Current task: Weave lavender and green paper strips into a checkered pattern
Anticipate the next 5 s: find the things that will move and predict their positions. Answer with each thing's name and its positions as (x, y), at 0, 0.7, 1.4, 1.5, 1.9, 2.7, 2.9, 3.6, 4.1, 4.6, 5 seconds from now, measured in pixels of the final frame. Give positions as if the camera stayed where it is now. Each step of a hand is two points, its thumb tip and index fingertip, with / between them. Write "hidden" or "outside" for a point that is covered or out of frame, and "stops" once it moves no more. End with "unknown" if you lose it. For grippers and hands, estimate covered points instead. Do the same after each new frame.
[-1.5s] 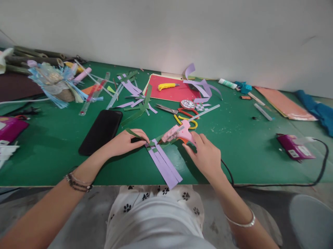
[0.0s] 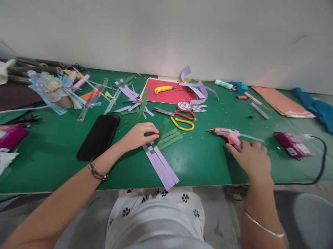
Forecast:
left hand: (159, 135)/(157, 138) (154, 140)/(157, 136) (145, 150)/(152, 148) (143, 150)/(152, 148) (142, 150)/(152, 150) (142, 151)/(154, 148) stops
right hand: (228, 144)/(237, 145) (166, 130)/(163, 129) (177, 132)/(174, 134) (177, 131)/(173, 133) (174, 130)/(172, 133) (175, 133)/(172, 135) (175, 132)/(172, 134) (175, 130)/(171, 131) stops

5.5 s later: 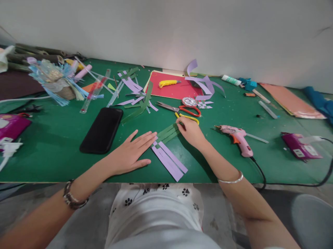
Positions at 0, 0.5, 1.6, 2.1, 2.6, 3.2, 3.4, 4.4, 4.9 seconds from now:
left hand: (152, 162)/(157, 140) (145, 171)/(152, 146) (148, 178)/(150, 150) (150, 177)/(153, 148) (159, 158)/(162, 137) (151, 168)/(157, 145) (151, 168)/(157, 145) (143, 169)/(155, 148) unknown
right hand: (180, 126)/(175, 126) (171, 130)/(164, 126) (161, 158)/(155, 141) (163, 153)/(160, 134) (185, 132)/(183, 122) (214, 138)/(209, 132) (180, 138)/(171, 132) (168, 138)/(170, 142) (170, 137)/(173, 142)

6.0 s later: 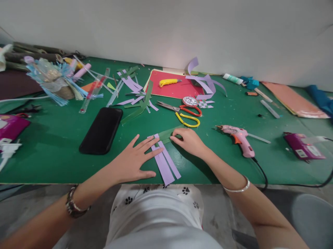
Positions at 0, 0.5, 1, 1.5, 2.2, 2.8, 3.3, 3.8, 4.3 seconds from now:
left hand: (156, 173)/(163, 150) (156, 174)/(163, 151) (156, 169)/(162, 148) (165, 157)/(163, 132) (168, 148)/(163, 136) (162, 138)/(160, 139) (154, 151)/(160, 140) (151, 156)/(160, 144) (150, 156)/(158, 139)
right hand: (171, 138)/(174, 141) (171, 138)/(174, 141) (170, 136)/(172, 139) (170, 130)/(170, 128) (171, 129)/(172, 126) (176, 133)/(174, 133) (173, 140)/(175, 141) (169, 143)/(171, 141) (166, 140)/(168, 143)

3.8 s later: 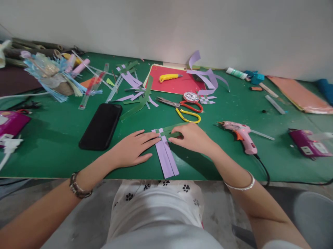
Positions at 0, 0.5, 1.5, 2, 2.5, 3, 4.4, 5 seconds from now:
woven lavender and green paper strips: (163, 140) (163, 139) (163, 129) (163, 129) (164, 131) (163, 124) (163, 123) (173, 117)
left hand: (151, 152)/(160, 140) (150, 152)/(158, 136) (159, 131)/(158, 137) (157, 128)/(154, 133) (158, 130)/(155, 134) (163, 125)/(158, 131) (164, 123)/(155, 127) (166, 115)/(169, 117)
right hand: (169, 139)/(172, 138) (166, 136)/(168, 140) (171, 131)/(171, 135) (172, 130)/(175, 135) (164, 130)/(166, 117) (163, 119)/(170, 124) (164, 127)/(165, 126) (180, 114)/(178, 118)

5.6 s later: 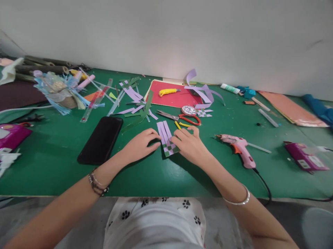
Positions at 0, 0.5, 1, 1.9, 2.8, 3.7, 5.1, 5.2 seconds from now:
woven lavender and green paper strips: (168, 144) (167, 148) (166, 148) (165, 148) (166, 148) (165, 144) (172, 132) (172, 132)
left hand: (160, 143)/(162, 142) (163, 153)/(161, 148) (164, 154)/(161, 150) (162, 147)/(160, 148) (161, 148)/(160, 148) (161, 153)/(166, 144) (168, 130)/(164, 138) (168, 130)/(164, 138)
right hand: (177, 142)/(173, 145) (173, 152)/(171, 148) (168, 147)/(169, 149) (168, 147)/(171, 151) (169, 148)/(174, 152) (164, 156)/(166, 152) (169, 133)/(173, 137) (168, 135)/(172, 137)

